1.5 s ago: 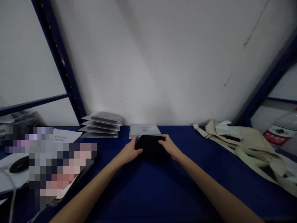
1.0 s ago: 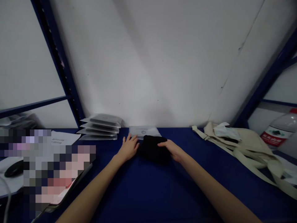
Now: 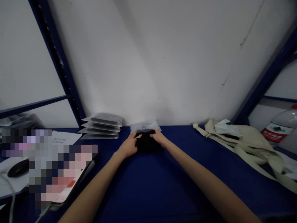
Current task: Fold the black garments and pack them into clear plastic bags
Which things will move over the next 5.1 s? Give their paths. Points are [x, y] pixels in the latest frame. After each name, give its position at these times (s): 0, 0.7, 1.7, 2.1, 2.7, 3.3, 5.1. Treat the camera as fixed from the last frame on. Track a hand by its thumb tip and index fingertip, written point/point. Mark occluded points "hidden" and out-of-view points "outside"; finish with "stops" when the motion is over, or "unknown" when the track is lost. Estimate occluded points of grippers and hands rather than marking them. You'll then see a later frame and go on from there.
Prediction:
black garment: [147, 141] [146, 140] [143, 132] [143, 130] [146, 133] [149, 137] hidden
frosted clear plastic bag: [145, 128] [146, 128] [146, 126] [146, 126] [148, 131] [148, 133] [165, 129]
left hand: [135, 145]/[142, 134] [139, 147]/[142, 135] [139, 146]/[140, 133] [139, 144]/[139, 136] [137, 140]/[139, 138] [135, 137]/[135, 136] [130, 134]/[129, 133]
right hand: [150, 136]/[148, 130] [149, 144]/[147, 134] [144, 134]/[139, 127] [142, 132]/[141, 126] [151, 137]/[148, 129] [136, 145]/[133, 148] [183, 131]/[182, 131]

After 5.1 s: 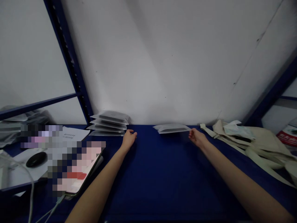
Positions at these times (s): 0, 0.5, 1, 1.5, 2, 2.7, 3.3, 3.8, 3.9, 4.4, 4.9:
frosted clear plastic bag: [172, 128] [183, 129] stops
frosted clear plastic bag: [113, 115] [113, 116] [127, 120] [148, 129] [149, 129] [153, 128] [154, 126] [153, 128] [152, 129] [163, 131] [157, 132]
black garment: hidden hidden hidden hidden hidden hidden [158, 130] [159, 132] [159, 130] [150, 131] [151, 149]
left hand: [136, 133]/[135, 132] [129, 123]/[131, 127] [140, 126]/[140, 128] [164, 134]/[165, 140] [151, 134]/[152, 136] [146, 136]/[144, 137] [153, 132]/[154, 127] [154, 135]/[156, 131] [154, 133]/[154, 130] [148, 126]/[145, 124] [150, 137]/[154, 141]
right hand: [190, 131]/[190, 131] [189, 134]/[187, 137] [179, 136]/[178, 140] [163, 134]/[164, 139] [164, 134]/[165, 137] [165, 133]/[167, 137] [162, 135]/[162, 137] [164, 137]/[163, 135] [164, 136]/[163, 135] [164, 138]/[163, 135] [157, 136]/[153, 139]

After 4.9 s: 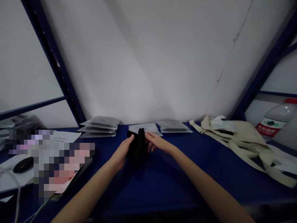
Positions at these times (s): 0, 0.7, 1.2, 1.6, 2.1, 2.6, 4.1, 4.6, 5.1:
black garment: [138, 146] [139, 154] [137, 154] [145, 153] [145, 153] [148, 159] [150, 181] [150, 182] [144, 181]
left hand: [136, 135]/[140, 139] [116, 150]/[115, 143] [121, 147]/[120, 143] [119, 146]/[120, 145] [123, 144]/[122, 143] [113, 174]/[114, 172] unknown
right hand: [144, 134]/[141, 137] [159, 146]/[157, 138] [154, 152]/[150, 149] [186, 148]/[184, 148] [170, 142]/[169, 139] [196, 171]/[193, 168] [190, 203]/[181, 183] [192, 204]/[186, 188] [199, 181]/[190, 174]

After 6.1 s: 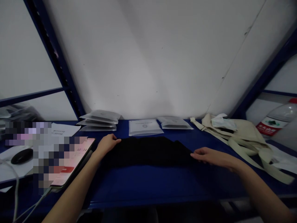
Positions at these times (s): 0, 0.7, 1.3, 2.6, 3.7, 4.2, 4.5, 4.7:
black garment: [146, 152] [151, 151] [140, 151] [136, 154] [144, 154] [145, 154] [145, 156] [147, 155]
left hand: [120, 139]/[116, 141] [122, 142]/[119, 144] [121, 141]/[119, 144] [110, 154]/[107, 155] [139, 179]/[153, 171] [132, 154]/[135, 149] [139, 143]/[142, 138] [143, 143]/[143, 137]
right hand: [189, 155]/[198, 161] [190, 134]/[192, 136] [136, 162]/[134, 160] [161, 179]/[153, 169] [156, 139]/[153, 137] [146, 143]/[143, 137] [142, 149]/[140, 140] [144, 151]/[143, 142]

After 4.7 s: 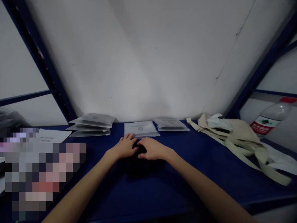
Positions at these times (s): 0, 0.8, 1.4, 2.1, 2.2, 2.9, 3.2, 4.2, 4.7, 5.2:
frosted clear plastic bag: [141, 129] [138, 127] [138, 127] [138, 125] [138, 125] [137, 124] [137, 124] [138, 126] [138, 127] [138, 129]
black garment: [143, 161] [141, 142] [143, 138] [137, 133] [137, 133] hidden hidden [138, 130] [140, 131] [143, 131]
left hand: [138, 147]/[139, 140] [137, 140]/[136, 131] [140, 143]/[139, 134] [137, 142]/[137, 131] [137, 142]/[137, 131] [137, 141]/[137, 132] [134, 140]/[136, 135] [125, 134]/[125, 133] [127, 133]/[125, 137] [129, 136]/[128, 140]
right hand: [139, 157]/[138, 147] [144, 137]/[144, 133] [140, 135]/[139, 134] [144, 142]/[135, 134] [144, 141]/[135, 133] [138, 124]/[138, 122] [139, 129]/[140, 123] [139, 134]/[146, 128] [124, 140]/[121, 146] [128, 135]/[129, 139]

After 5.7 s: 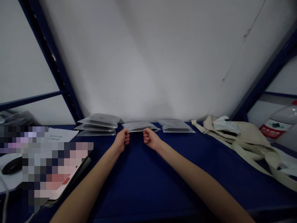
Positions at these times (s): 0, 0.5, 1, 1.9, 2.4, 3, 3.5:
frosted clear plastic bag: [140, 126] [138, 128] [166, 114] [176, 120] stops
frosted clear plastic bag: [102, 118] [102, 118] [102, 118] [103, 119] [125, 125] [135, 128] [140, 127]
left hand: [129, 132]/[125, 134] [126, 134]/[123, 135] [128, 133]/[127, 135] [117, 126]/[119, 129] [137, 132]/[138, 136] [136, 134]/[137, 138] [122, 130]/[122, 133]
right hand: [144, 130]/[145, 132] [153, 127]/[152, 130] [176, 118]/[175, 118] [149, 135]/[148, 139] [142, 133]/[142, 139] [142, 133]/[146, 137] [155, 127]/[160, 129]

